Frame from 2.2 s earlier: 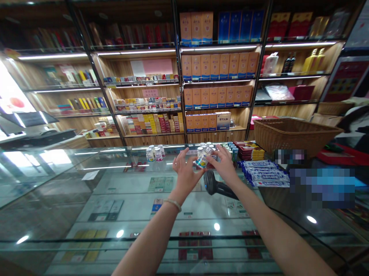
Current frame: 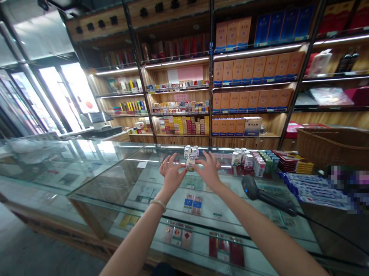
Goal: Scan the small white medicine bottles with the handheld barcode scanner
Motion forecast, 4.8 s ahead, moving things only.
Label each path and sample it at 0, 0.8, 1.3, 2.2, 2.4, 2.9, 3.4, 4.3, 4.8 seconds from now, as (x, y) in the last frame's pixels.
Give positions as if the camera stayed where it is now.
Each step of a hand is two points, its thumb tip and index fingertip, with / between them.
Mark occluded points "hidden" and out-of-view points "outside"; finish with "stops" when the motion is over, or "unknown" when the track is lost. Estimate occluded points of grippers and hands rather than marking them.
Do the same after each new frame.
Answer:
small white medicine bottle: (191, 163) (183, 172) (184, 172) (185, 162) (185, 160) (185, 159) (185, 156) stops
left hand: (186, 169)/(185, 167) (179, 178)/(180, 177) (179, 178)/(180, 176) (181, 167)/(181, 167) (181, 165)/(181, 165) (181, 165)/(182, 163) (178, 166)/(182, 163) stops
right hand: (194, 165)/(194, 164) (187, 181)/(187, 172) (189, 183)/(188, 177) (188, 173)/(188, 166) (187, 171)/(188, 164) (188, 169)/(188, 161) (187, 170)/(187, 164) (186, 168)/(186, 162) (185, 168)/(187, 162)

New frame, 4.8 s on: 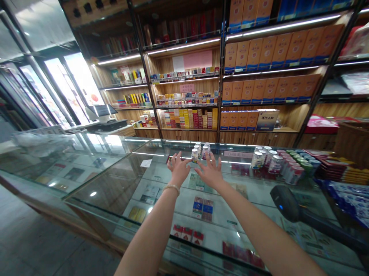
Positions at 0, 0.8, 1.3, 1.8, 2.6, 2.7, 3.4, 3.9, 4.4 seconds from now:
left hand: (187, 166)/(191, 160) (188, 166)/(192, 160) (193, 166)/(188, 151) (190, 161)/(185, 149) (215, 158)/(210, 144) (220, 158)/(215, 144) (252, 159)/(246, 145) (263, 159)/(258, 147) (268, 168)/(264, 155)

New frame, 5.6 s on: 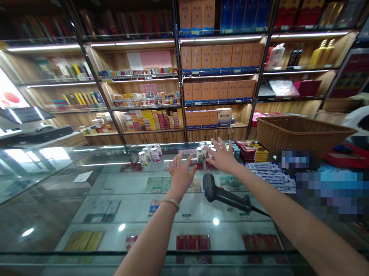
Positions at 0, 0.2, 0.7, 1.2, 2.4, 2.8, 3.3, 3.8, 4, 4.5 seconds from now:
small white medicine bottle: (200, 155) (200, 155) (200, 155) (201, 159) (201, 162) (200, 161) (204, 163) (206, 163) (206, 164) (201, 161)
left hand: (194, 166)/(191, 156) (193, 167)/(190, 157) (192, 168)/(190, 158) (193, 167)/(189, 158) (197, 165)/(197, 166) (195, 162)/(196, 164) (199, 164)/(200, 165) (204, 168)/(202, 166) (205, 171)/(201, 169) (198, 166)/(196, 165)
right hand: (207, 158)/(205, 147) (202, 155)/(201, 146) (201, 153)/(199, 150) (201, 157)/(201, 154) (201, 153)/(202, 153) (203, 166)/(206, 144) (206, 173)/(208, 149) (207, 172)/(213, 152) (206, 172)/(213, 153) (214, 163)/(213, 155)

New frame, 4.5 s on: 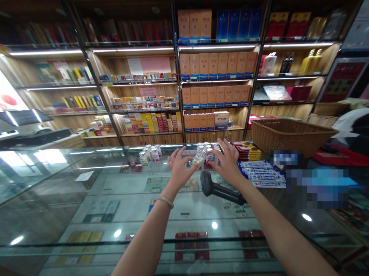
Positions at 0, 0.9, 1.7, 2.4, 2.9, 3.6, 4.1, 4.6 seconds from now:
black handheld barcode scanner: (210, 186) (210, 186) (210, 186) (210, 186) (211, 185) (215, 184) (216, 183) (215, 179)
left hand: (196, 164)/(194, 163) (199, 167)/(194, 154) (199, 168)/(195, 159) (193, 166)/(191, 157) stops
right hand: (210, 161)/(210, 153) (212, 161)/(211, 155) (211, 163)/(211, 158) (206, 195)/(213, 168) (213, 193)/(217, 185) (217, 198)/(215, 182) (218, 196)/(216, 179) (220, 190)/(218, 179)

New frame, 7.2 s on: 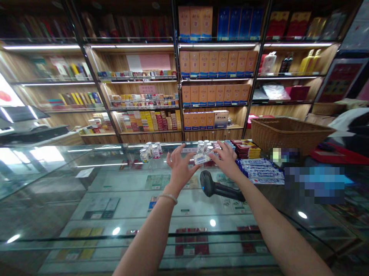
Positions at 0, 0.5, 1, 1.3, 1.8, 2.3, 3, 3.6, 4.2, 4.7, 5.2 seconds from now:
small white medicine bottle: (202, 158) (200, 157) (199, 155) (199, 154) (200, 159) (204, 155) (202, 153) (187, 150) (154, 164) (141, 174) (138, 178)
left hand: (199, 164)/(195, 155) (199, 163)/(196, 154) (199, 160)/(194, 154) (199, 161)/(193, 154) (205, 164)/(197, 157) (201, 162)/(200, 161) (197, 161)/(198, 160) (182, 157)/(183, 156) (150, 171)/(151, 170) (137, 182)/(139, 181) (135, 185)/(137, 185)
right hand: (209, 154)/(210, 155) (206, 152)/(206, 149) (207, 150)/(210, 147) (205, 151)/(207, 153) (203, 156)/(207, 153) (206, 157)/(207, 152) (206, 155)/(207, 157) (191, 150)/(192, 152) (159, 165)/(161, 166) (148, 177)/(149, 176) (144, 179)/(145, 180)

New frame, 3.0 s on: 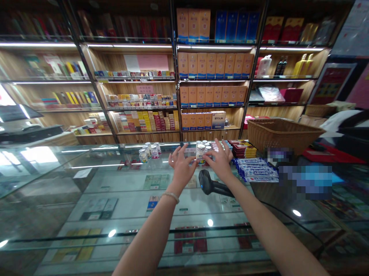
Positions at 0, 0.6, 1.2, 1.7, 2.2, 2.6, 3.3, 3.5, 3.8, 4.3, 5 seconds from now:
small white medicine bottle: (201, 153) (186, 150) (153, 164) (141, 174) (138, 178) (137, 172) (139, 166) stops
left hand: (196, 161)/(196, 160) (181, 156)/(182, 156) (150, 170)/(151, 170) (137, 182)/(139, 181) (134, 185)/(136, 185) (134, 179)/(136, 179) (135, 173)/(137, 172) (136, 173)/(138, 171) (132, 174)/(133, 169) stops
right hand: (204, 155)/(205, 157) (190, 150)/(191, 152) (159, 165)/(161, 166) (148, 177)/(148, 176) (143, 179)/(145, 180) (142, 174)/(144, 175) (143, 168)/(144, 168) (144, 169)/(144, 167) (144, 172)/(143, 169) stops

